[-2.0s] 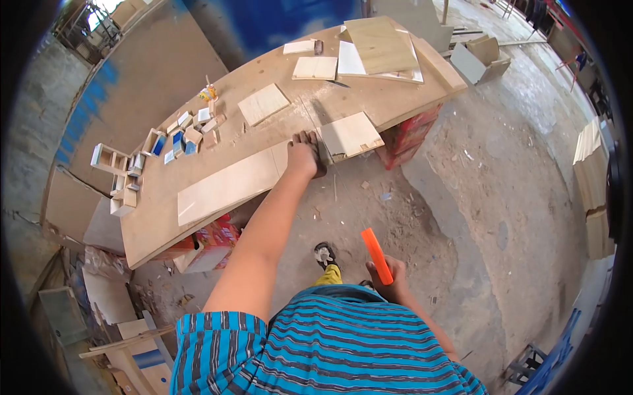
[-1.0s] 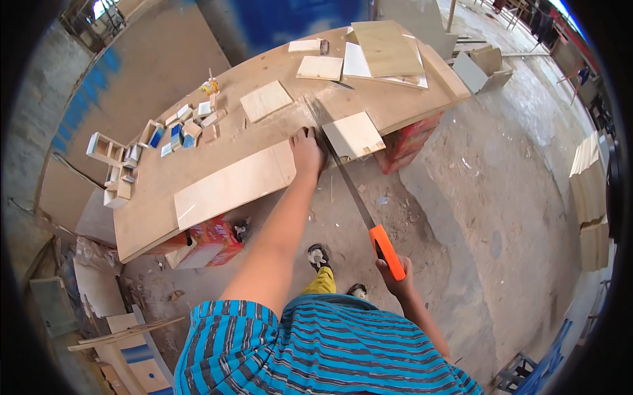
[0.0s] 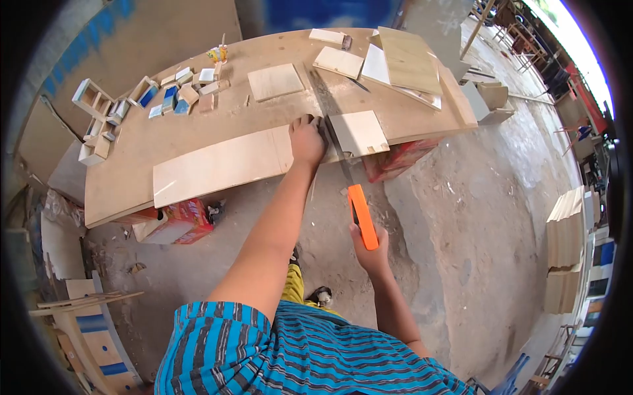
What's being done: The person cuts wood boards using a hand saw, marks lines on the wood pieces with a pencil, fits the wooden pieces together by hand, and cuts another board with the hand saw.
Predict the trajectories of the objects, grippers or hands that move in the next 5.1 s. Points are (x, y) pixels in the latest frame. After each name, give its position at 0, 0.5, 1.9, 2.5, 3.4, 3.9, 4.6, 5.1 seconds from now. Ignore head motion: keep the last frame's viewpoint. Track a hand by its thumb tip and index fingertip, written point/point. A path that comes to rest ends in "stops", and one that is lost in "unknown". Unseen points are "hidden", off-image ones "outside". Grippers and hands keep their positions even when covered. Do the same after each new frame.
hand saw with orange handle: (355, 193) (361, 209) (347, 168) (361, 165) (390, 213) (397, 251) (406, 264) (388, 207)
left hand: (320, 130)/(320, 120) (319, 126)/(319, 118) (321, 123)/(319, 114) (324, 160)/(322, 122) (324, 161)/(321, 128) (321, 161)/(321, 132) (322, 154)/(316, 141) (321, 151)/(314, 135)
right hand: (354, 228)/(360, 238) (356, 243)/(365, 253) (343, 201)/(347, 206) (357, 198)/(359, 195) (389, 259)/(391, 264) (397, 293)/(402, 298) (405, 305)/(409, 313) (383, 250)/(388, 259)

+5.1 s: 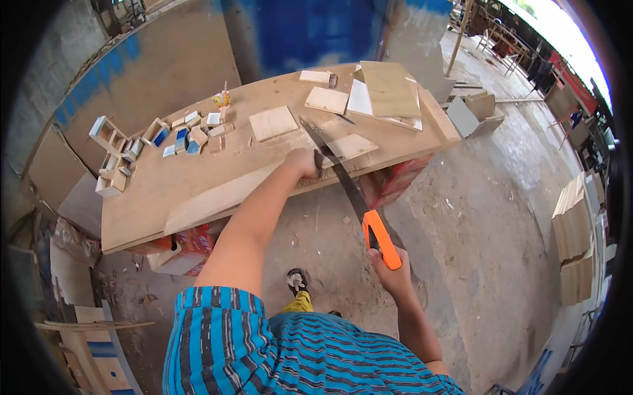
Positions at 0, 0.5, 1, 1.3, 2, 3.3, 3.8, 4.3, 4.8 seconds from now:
hand saw with orange handle: (371, 218) (369, 240) (364, 246) (369, 253) (378, 227) (384, 225) (378, 219) (354, 168) (374, 230)
long plywood board: (267, 178) (269, 184) (274, 184) (274, 183) (277, 165) (272, 166) stops
left hand: (315, 180)/(309, 167) (315, 188)/(313, 179) (323, 174)/(319, 172) (326, 175)/(322, 177) (318, 160)/(318, 158) (320, 154)/(319, 151) (320, 151)/(319, 150) (323, 149)/(320, 148) (326, 159)/(322, 150)
right hand: (370, 254)/(376, 262) (368, 281)/(377, 281) (359, 286)/(365, 286) (365, 293)/(373, 290) (376, 276)/(383, 267) (385, 278)/(399, 274) (378, 271)/(390, 267) (352, 202)/(361, 203) (372, 273)/(381, 270)

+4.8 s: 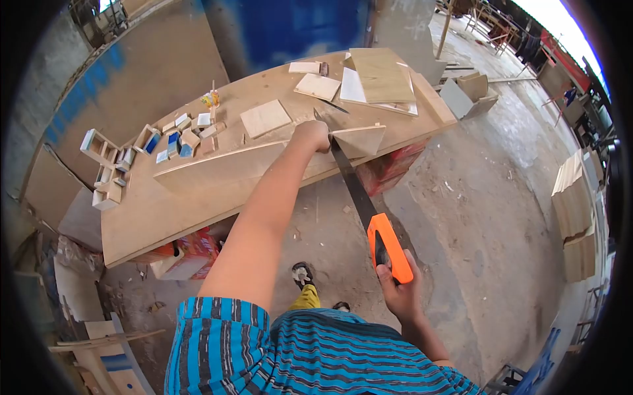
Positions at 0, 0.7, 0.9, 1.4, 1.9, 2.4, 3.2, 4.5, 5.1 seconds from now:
hand saw with orange handle: (378, 222) (381, 210) (372, 203) (347, 159) (369, 209) (360, 185) (369, 207) (367, 212) (341, 158)
left hand: (323, 152)/(318, 142) (322, 149)/(317, 141) (324, 152)/(318, 144) (318, 149)/(317, 145) (322, 151)/(321, 148) (315, 142)/(313, 138) (317, 146)/(314, 138) (318, 146)/(318, 141) (309, 133)/(314, 129)
right hand: (379, 267)/(388, 263) (385, 262)/(396, 261) (373, 247)/(383, 247) (345, 193)/(352, 193) (370, 249)/(376, 245) (360, 224)/(366, 218) (371, 251)/(377, 247) (367, 253)/(374, 251) (337, 193)/(344, 187)

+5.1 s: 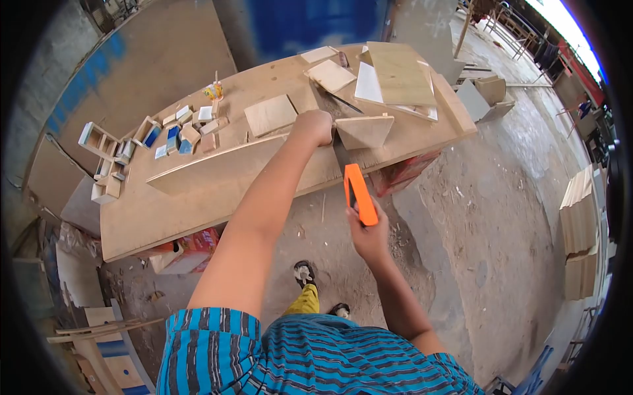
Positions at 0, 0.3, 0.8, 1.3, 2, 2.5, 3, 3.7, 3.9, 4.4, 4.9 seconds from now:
hand saw with orange handle: (352, 172) (358, 183) (349, 179) (367, 235) (357, 195) (357, 213) (364, 193) (360, 203) (363, 225) (357, 241) (354, 238)
long plywood board: (265, 154) (266, 154) (266, 159) (264, 157) (263, 149) (266, 154) (265, 154) (266, 158) (278, 177) (277, 188) (281, 196)
left hand: (318, 136)/(324, 131) (324, 143)/(321, 136) (322, 148)/(323, 141) (324, 149)/(323, 142) (316, 134)/(319, 129) (321, 140)/(321, 134) (320, 139)/(320, 132) (324, 148)/(325, 142) (326, 172)/(327, 168) (320, 189)/(319, 185) (327, 211)/(327, 168)
right hand: (346, 212)/(353, 205) (354, 222)/(361, 220) (343, 216)/(349, 216) (362, 275)/(369, 276) (355, 233)/(361, 233) (354, 249)/(361, 252) (366, 229)/(369, 226) (359, 241)/(364, 239) (360, 254)/(366, 257) (352, 270)/(358, 267) (349, 266)/(354, 268)

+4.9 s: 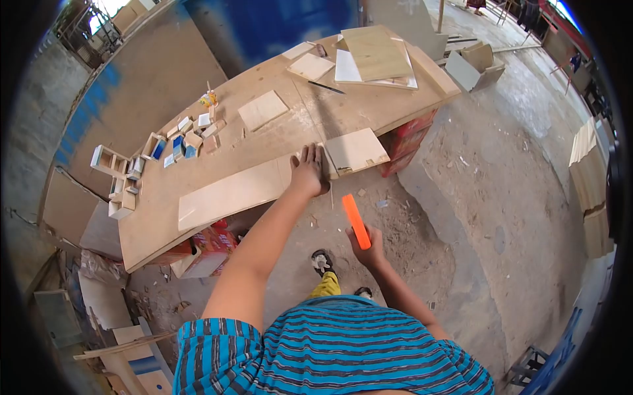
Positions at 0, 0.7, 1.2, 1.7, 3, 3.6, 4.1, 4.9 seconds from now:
hand saw with orange handle: (349, 202) (354, 192) (349, 197) (349, 192) (352, 187) (354, 172) (342, 164) (349, 189)
left hand: (323, 185)/(316, 146) (318, 145)/(318, 137) (317, 140)/(316, 136) (319, 144)/(317, 140) (315, 136)/(314, 134) (313, 135)/(312, 133) (313, 137)/(313, 134) (313, 132)/(313, 132)
right hand: (349, 230)/(354, 232) (356, 222)/(365, 229) (347, 224)/(353, 228) (351, 224)/(359, 230) (359, 224)/(362, 221) (360, 202)/(365, 203) (347, 193)/(351, 197) (354, 216)/(360, 220)

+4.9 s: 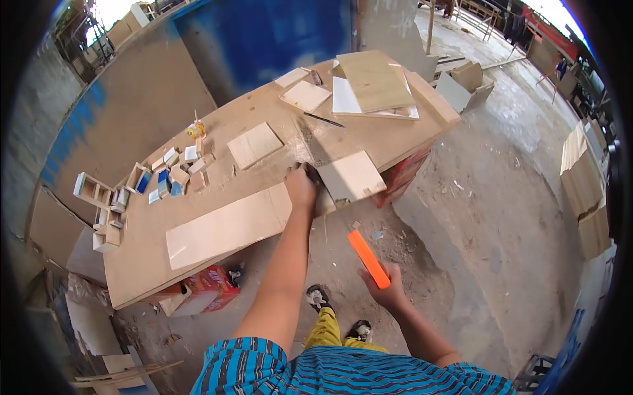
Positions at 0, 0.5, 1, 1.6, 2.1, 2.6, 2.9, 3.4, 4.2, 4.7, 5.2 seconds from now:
hand saw with orange handle: (355, 238) (374, 251) (365, 248) (356, 219) (343, 200) (326, 185) (350, 232) (349, 223) (330, 173) (326, 178) (358, 212)
long plywood board: (273, 208) (274, 201) (274, 203) (274, 200) (276, 197) (276, 196) (276, 194) (276, 196) (266, 191) stops
left hand: (311, 171)/(310, 171) (310, 172)/(306, 167) (310, 171)/(307, 168) (307, 166)/(307, 167) (307, 166)/(306, 166) (307, 165)/(309, 165) (307, 168)/(307, 167) (307, 165)/(306, 166) (298, 155)/(297, 154) (300, 155)/(298, 152) (295, 159)/(294, 154)
right hand: (362, 268)/(367, 271) (380, 280)/(382, 275) (366, 276)/(370, 276) (362, 254)/(364, 251) (349, 234)/(352, 237) (335, 219)/(340, 221) (353, 266)/(357, 263) (352, 256)/(358, 256) (337, 204)/(344, 208) (335, 213)/(340, 210) (367, 242)/(372, 241)

